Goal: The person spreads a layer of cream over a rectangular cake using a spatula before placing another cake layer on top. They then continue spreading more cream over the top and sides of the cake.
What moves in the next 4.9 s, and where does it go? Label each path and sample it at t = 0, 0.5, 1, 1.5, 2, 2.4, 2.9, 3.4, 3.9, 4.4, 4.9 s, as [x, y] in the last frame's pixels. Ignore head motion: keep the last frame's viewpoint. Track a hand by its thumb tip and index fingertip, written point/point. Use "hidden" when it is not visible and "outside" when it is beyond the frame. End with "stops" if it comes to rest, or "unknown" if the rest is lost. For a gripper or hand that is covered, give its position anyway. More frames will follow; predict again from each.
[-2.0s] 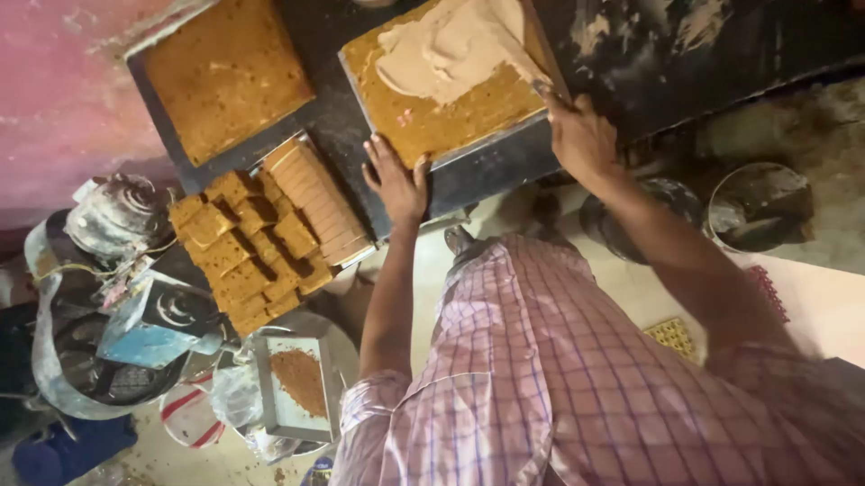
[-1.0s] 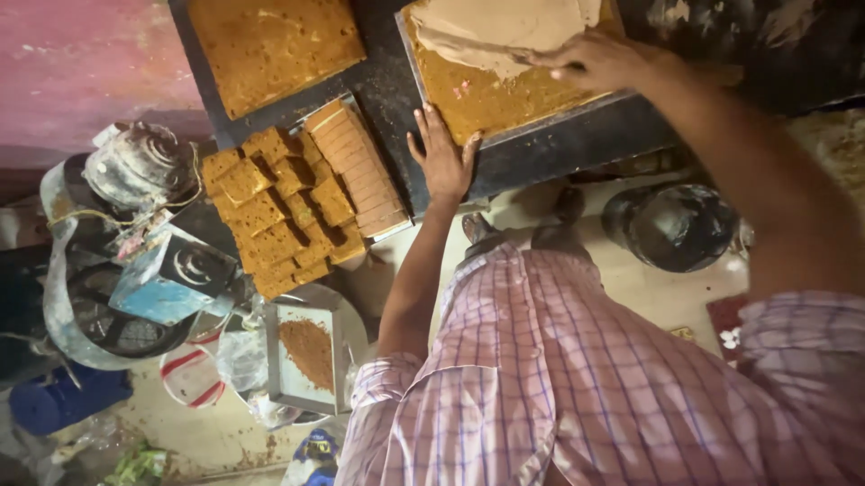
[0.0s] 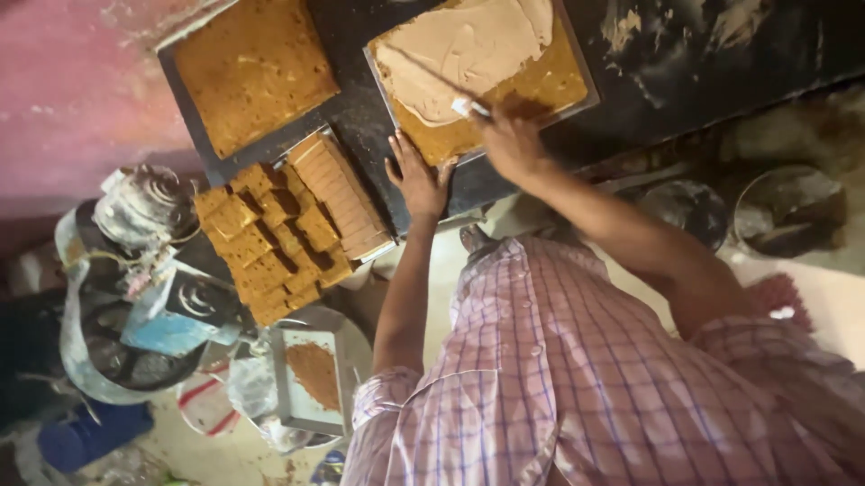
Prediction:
long spatula with wooden handle: [468, 105] [512, 111] [579, 42] [566, 85] [549, 120] [471, 158] [562, 105] [585, 50] [569, 93] [682, 53] [608, 103]
right hand: [494, 134]/[473, 111] [521, 142]/[511, 119] [599, 73]/[589, 49] [592, 105]/[576, 95] [575, 137]/[562, 126] [490, 188]/[483, 174] [570, 139]/[563, 134] [604, 85]/[594, 53] [589, 125]/[579, 113] [711, 82]/[696, 70] [622, 135]/[616, 126]

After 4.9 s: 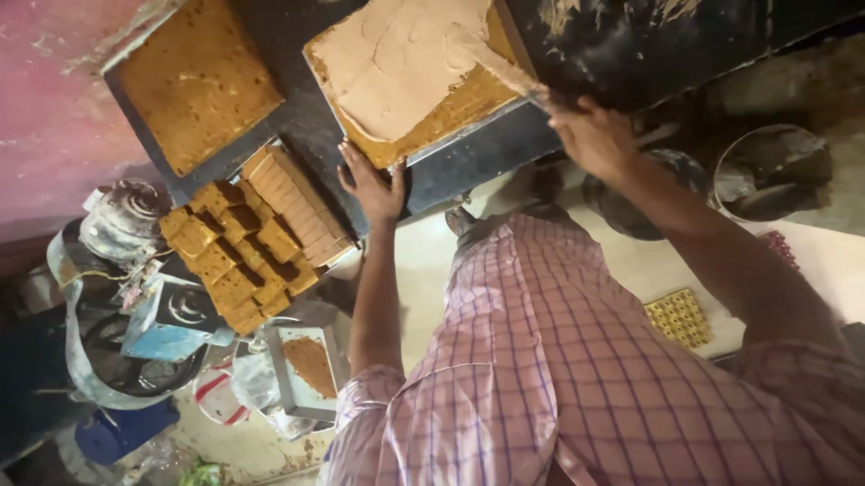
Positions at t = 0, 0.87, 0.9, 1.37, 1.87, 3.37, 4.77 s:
long spatula with wooden handle: [538, 93] [586, 7] outside outside [542, 66] outside [405, 138]
left hand: [401, 158]/[345, 143] [391, 160]/[335, 143] [391, 160]/[335, 143] [394, 129]/[328, 104] [372, 151]/[320, 137] [353, 158]/[295, 140] [353, 139]/[294, 120]
right hand: [556, 126]/[550, 117] [605, 29]/[608, 2] [604, 22]/outside [620, 29]/[608, 8] [566, 119]/[553, 95] [567, 6]/outside [425, 165]/[419, 148]

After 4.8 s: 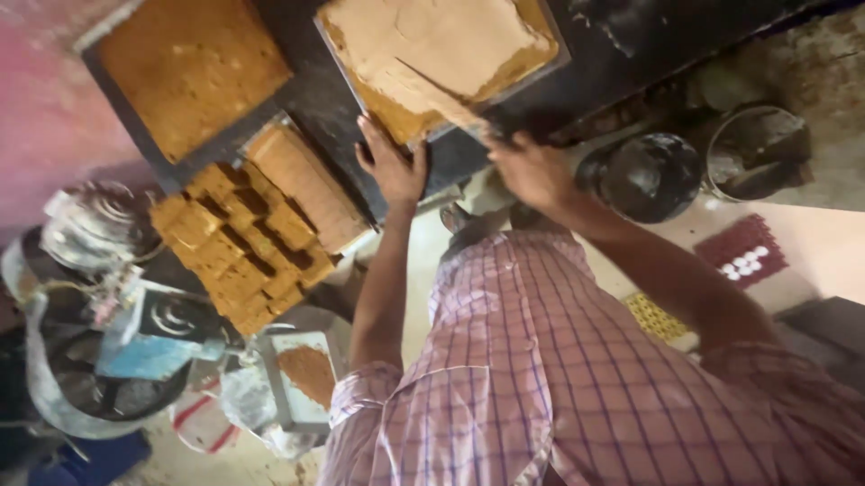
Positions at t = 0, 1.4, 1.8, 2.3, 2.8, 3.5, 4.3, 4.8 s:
long spatula with wooden handle: [484, 132] outside outside [536, 91] [460, 145] [495, 112] [437, 37] [484, 116]
right hand: [505, 159]/[496, 142] outside [691, 7]/outside [571, 122]/[559, 102] [485, 165]/[473, 152] [520, 126]/[497, 113] [462, 44]/[436, 36] [514, 139]/[502, 123]

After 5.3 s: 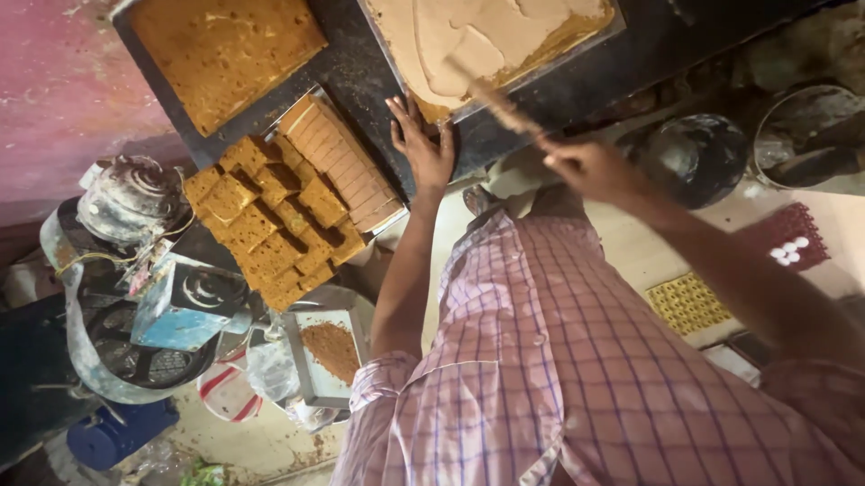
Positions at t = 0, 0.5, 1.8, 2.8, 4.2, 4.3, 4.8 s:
long spatula with wooden handle: [527, 128] [578, 109] [645, 67] [660, 40] [568, 49] [553, 57] outside
left hand: [445, 124]/[388, 101] [438, 128]/[388, 105] [457, 81]/[435, 37] [438, 107]/[390, 81] [450, 103]/[399, 80] [449, 105]/[398, 82] [448, 104]/[394, 75]
right hand: [552, 158]/[546, 147] [583, 149]/[577, 120] [674, 89]/[670, 67] [673, 71]/[666, 54] [578, 85]/[576, 70] [578, 87]/[575, 69] outside

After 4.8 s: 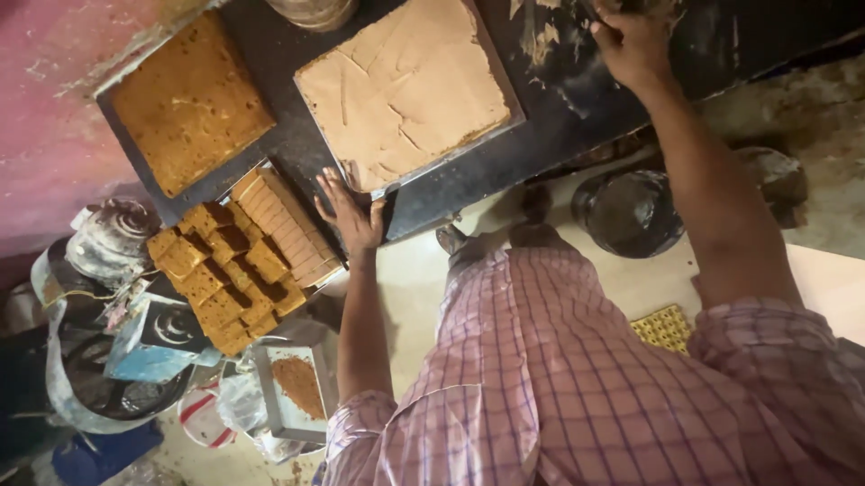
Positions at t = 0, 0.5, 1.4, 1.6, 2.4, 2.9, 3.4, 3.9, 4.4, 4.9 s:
long spatula with wooden handle: [591, 7] [589, 73] [505, 76] [492, 90] [468, 121] [654, 16] [479, 89] [428, 110] [398, 109] [480, 134]
left hand: [380, 199]/[328, 176] [369, 192]/[318, 171] [373, 188]/[329, 169] [381, 191]/[336, 168] [380, 198]/[332, 174] [394, 210]/[342, 179] [395, 197]/[338, 170] [378, 195]/[327, 174] stops
right hand: [595, 28]/[602, 18] [609, 92]/[595, 76] [492, 117]/[483, 95] [464, 128]/[464, 121] [463, 158]/[467, 141] [651, 38]/[656, 26] [498, 122]/[489, 98] [416, 153]/[403, 134] [389, 146]/[372, 125] [472, 176]/[469, 151]

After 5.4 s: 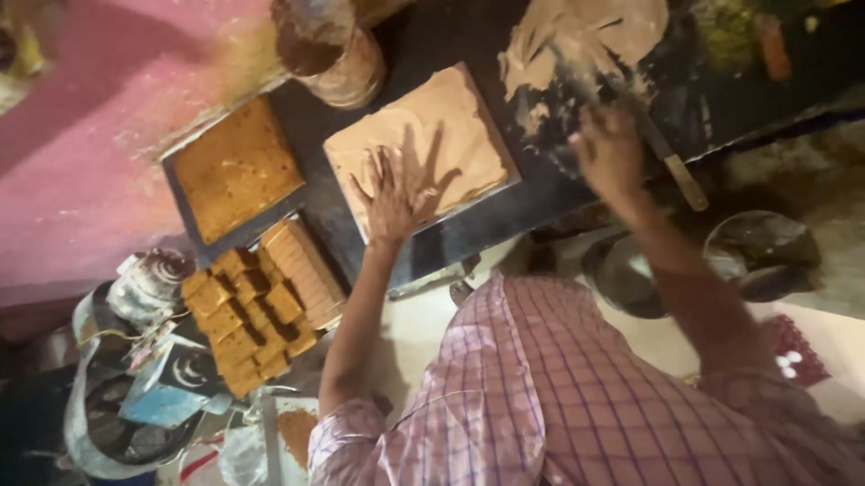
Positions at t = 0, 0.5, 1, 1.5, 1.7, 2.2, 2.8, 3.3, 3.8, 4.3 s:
cream-smeared plastic bucket: [328, 49] [328, 49] [328, 49] outside outside hidden hidden hidden hidden hidden
plain golden sponge cake layer: [236, 167] [236, 167] [236, 167] [236, 167] [236, 167] [236, 167] [236, 167] [236, 167] [222, 149] [224, 143]
left hand: [433, 186]/[395, 145] [609, 191]/[615, 132] [445, 5]/outside [384, 36]/[355, 23] outside outside [671, 64]/[688, 20] [208, 168]/[217, 167] [103, 219]/[120, 208] [99, 230]/[127, 196]
right hand: [575, 139]/[584, 109] [679, 150]/[709, 118] [732, 112]/[784, 81] [727, 112]/[796, 78] [738, 112]/[813, 78] [805, 147]/outside [754, 145]/[770, 121] [396, 141]/[386, 136] [217, 139]/[247, 123] [200, 118]/[212, 120]

